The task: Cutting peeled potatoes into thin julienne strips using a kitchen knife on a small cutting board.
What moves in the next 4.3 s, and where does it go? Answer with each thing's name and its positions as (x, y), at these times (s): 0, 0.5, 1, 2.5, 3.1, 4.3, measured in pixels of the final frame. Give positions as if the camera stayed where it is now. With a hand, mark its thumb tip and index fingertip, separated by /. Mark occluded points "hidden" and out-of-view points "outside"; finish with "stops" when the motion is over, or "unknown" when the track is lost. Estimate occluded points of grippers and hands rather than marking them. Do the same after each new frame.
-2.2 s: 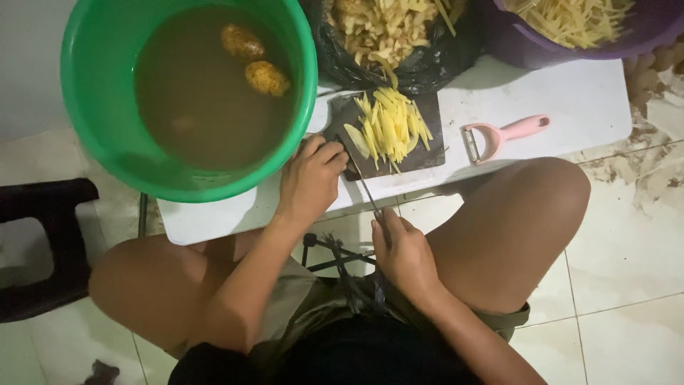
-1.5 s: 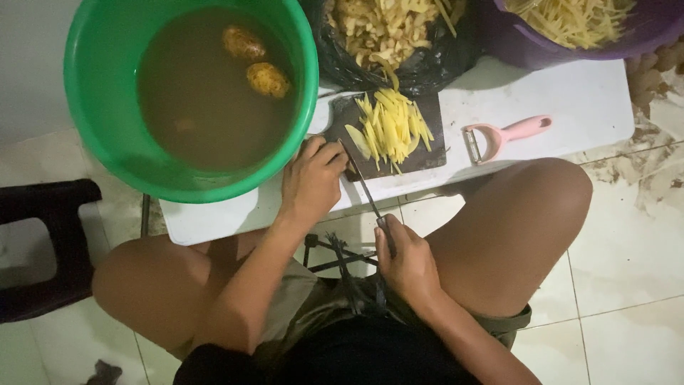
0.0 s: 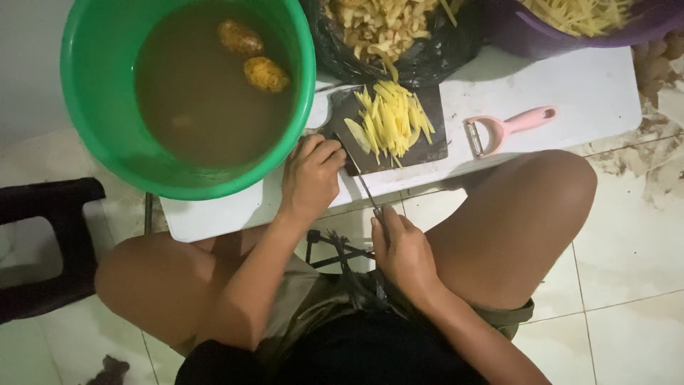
kitchen knife: (368, 192) (373, 195) (370, 197) (406, 176) (416, 176) (429, 179)
pile of julienned potato strips: (394, 120) (394, 120) (394, 120) (401, 115) (407, 111) (393, 117)
left hand: (341, 158)/(343, 158) (342, 155)/(343, 158) (339, 156)/(338, 157) (366, 163)/(366, 149) (431, 158)/(408, 136) (353, 135)/(352, 130)
right hand: (374, 225)/(381, 210) (379, 226)/(384, 214) (375, 228)/(381, 214) (412, 211)/(418, 191) (420, 211)/(424, 186) (428, 211)/(435, 181)

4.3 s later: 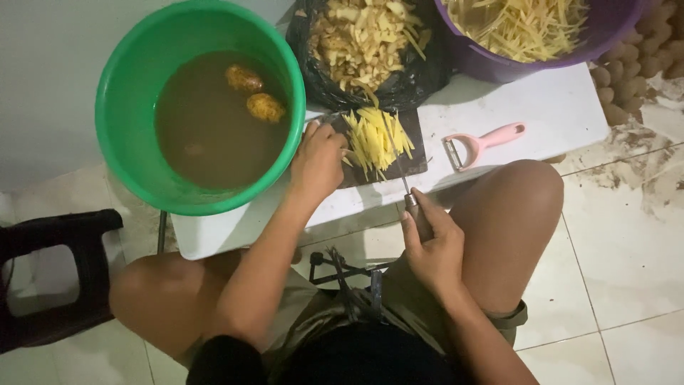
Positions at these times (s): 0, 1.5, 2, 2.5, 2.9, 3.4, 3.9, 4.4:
kitchen knife: (406, 186) (374, 197) (367, 196) (368, 195) (382, 204) (367, 195) (367, 194) (376, 207)
left hand: (342, 154)/(342, 150) (339, 173)/(340, 168) (339, 172)/(340, 166) (339, 171)/(342, 167) (339, 172)/(340, 170) (337, 174)/(340, 169) (336, 169)/(338, 167) (330, 168)/(334, 167)
right hand: (408, 215)/(412, 188) (382, 224)/(387, 211) (381, 229)/(383, 213) (382, 227)/(386, 210) (394, 240)/(399, 218) (380, 227)/(383, 206) (379, 226)/(384, 206) (391, 243)/(394, 223)

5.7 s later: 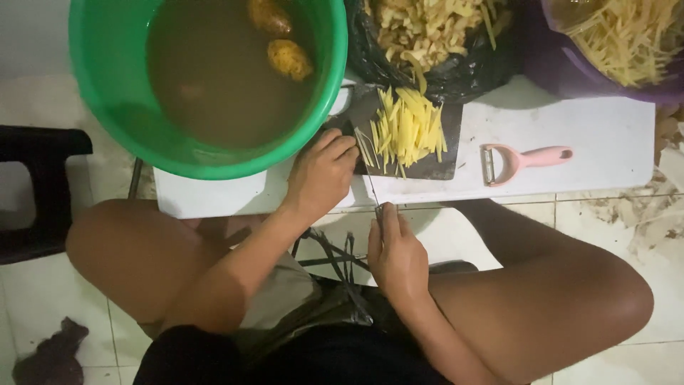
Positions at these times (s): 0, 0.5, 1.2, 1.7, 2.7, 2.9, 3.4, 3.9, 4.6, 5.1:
kitchen knife: (373, 189) (378, 204) (375, 203) (372, 200) (375, 208) (379, 202) (477, 167) (523, 162) (537, 168) (529, 171)
left hand: (356, 158)/(355, 151) (355, 157)/(356, 154) (349, 159)/(352, 154) (347, 159)/(352, 154) (345, 156)/(346, 157) (344, 161)/(343, 163) (393, 179)/(393, 176) (417, 152)/(422, 150) (435, 153)/(435, 144) (441, 153)/(435, 150)
right hand: (374, 223)/(386, 204) (379, 243)/(388, 226) (375, 240)/(385, 221) (372, 238)/(380, 222) (382, 249)/(388, 231) (383, 243)/(392, 225) (481, 212)/(482, 193) (517, 204)/(511, 173) (534, 213)/(527, 182) (524, 219)/(515, 187)

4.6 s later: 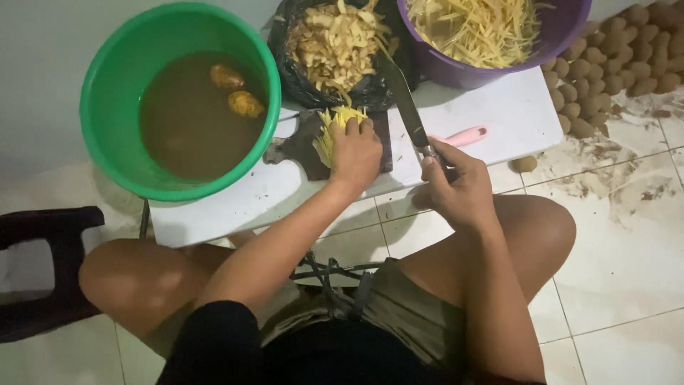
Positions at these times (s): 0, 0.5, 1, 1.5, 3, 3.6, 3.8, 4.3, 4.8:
kitchen knife: (415, 129) (409, 132) (342, 177) (342, 183) (334, 188) (332, 187) (331, 188) stops
thin potato slice: hidden (352, 152) (298, 160) (307, 156) stops
left hand: (369, 149)/(367, 143) (363, 143)/(360, 143) (293, 163)/(292, 159) (300, 157)/(298, 155) (304, 159)/(307, 160) stops
right hand: (421, 162)/(415, 143) (414, 167)/(408, 149) (356, 211)/(354, 198) (349, 211)/(354, 199) (341, 217)/(347, 201) (342, 213)/(345, 200) (340, 216)/(343, 200) (344, 222)/(348, 210) (339, 222)/(345, 206)

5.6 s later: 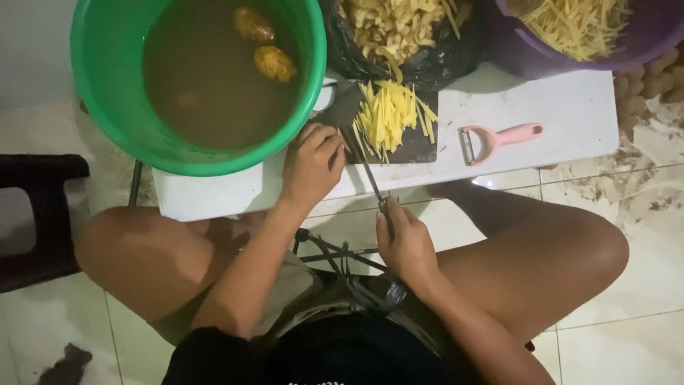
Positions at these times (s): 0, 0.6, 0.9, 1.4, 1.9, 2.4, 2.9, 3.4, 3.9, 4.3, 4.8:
kitchen knife: (372, 182) (365, 186) (373, 187) (367, 185) (456, 150) (492, 149) (488, 148) (491, 149) (488, 149) (489, 151) (480, 152)
pile of julienned potato strips: (391, 115) (391, 115) (391, 115) (391, 115) (393, 115) (392, 113) (389, 113) (385, 111) (374, 111) (381, 110) (384, 114)
left hand: (339, 144)/(341, 141) (336, 147)/(337, 145) (338, 144)/(339, 144) (324, 144)/(332, 135) (382, 143)/(383, 133) (390, 144)/(393, 134) (408, 153)/(396, 138) (397, 145)/(388, 142) (401, 139)/(399, 132) (393, 136)/(385, 129) (381, 119)/(369, 122)
right hand: (378, 216)/(384, 200) (372, 217)/(379, 199) (380, 220)/(385, 204) (381, 219)/(383, 204) (464, 186)/(454, 175) (501, 188)/(488, 173) (491, 188)/(479, 171) (495, 187)/(486, 168) (493, 185)/(484, 168) (493, 184)/(485, 167) (486, 186)/(479, 169)

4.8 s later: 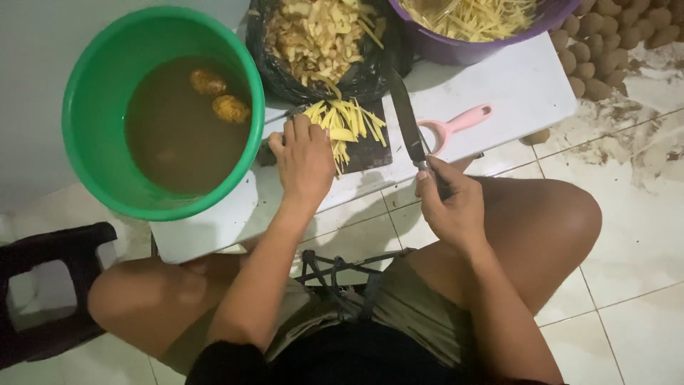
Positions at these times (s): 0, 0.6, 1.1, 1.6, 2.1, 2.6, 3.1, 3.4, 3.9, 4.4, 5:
kitchen knife: (414, 144) (410, 145) (407, 146) (406, 146) (405, 146) (398, 146) (397, 132) (386, 113) (386, 125) (395, 119) (388, 131)
pile of julienned potato strips: (342, 128) (344, 128) (344, 127) (344, 127) (342, 127) (337, 129) (335, 130) (328, 129) (324, 135) (327, 138) (332, 140)
left hand: (325, 135)/(317, 140) (331, 120)/(328, 124) (332, 130)/(333, 123) (324, 143)/(332, 122) (333, 135)/(326, 135) (328, 136)/(329, 137) (319, 132)/(322, 131) (303, 139)/(308, 140) (302, 151)/(307, 155) (298, 156)/(304, 159) (305, 144)/(311, 146)
right hand: (426, 175)/(419, 160) (421, 176)/(416, 163) (419, 175)/(416, 164) (419, 176)/(416, 164) (417, 177)/(415, 166) (410, 178)/(410, 166) (418, 162)/(416, 147) (415, 133)/(409, 124) (417, 148)/(410, 127) stops

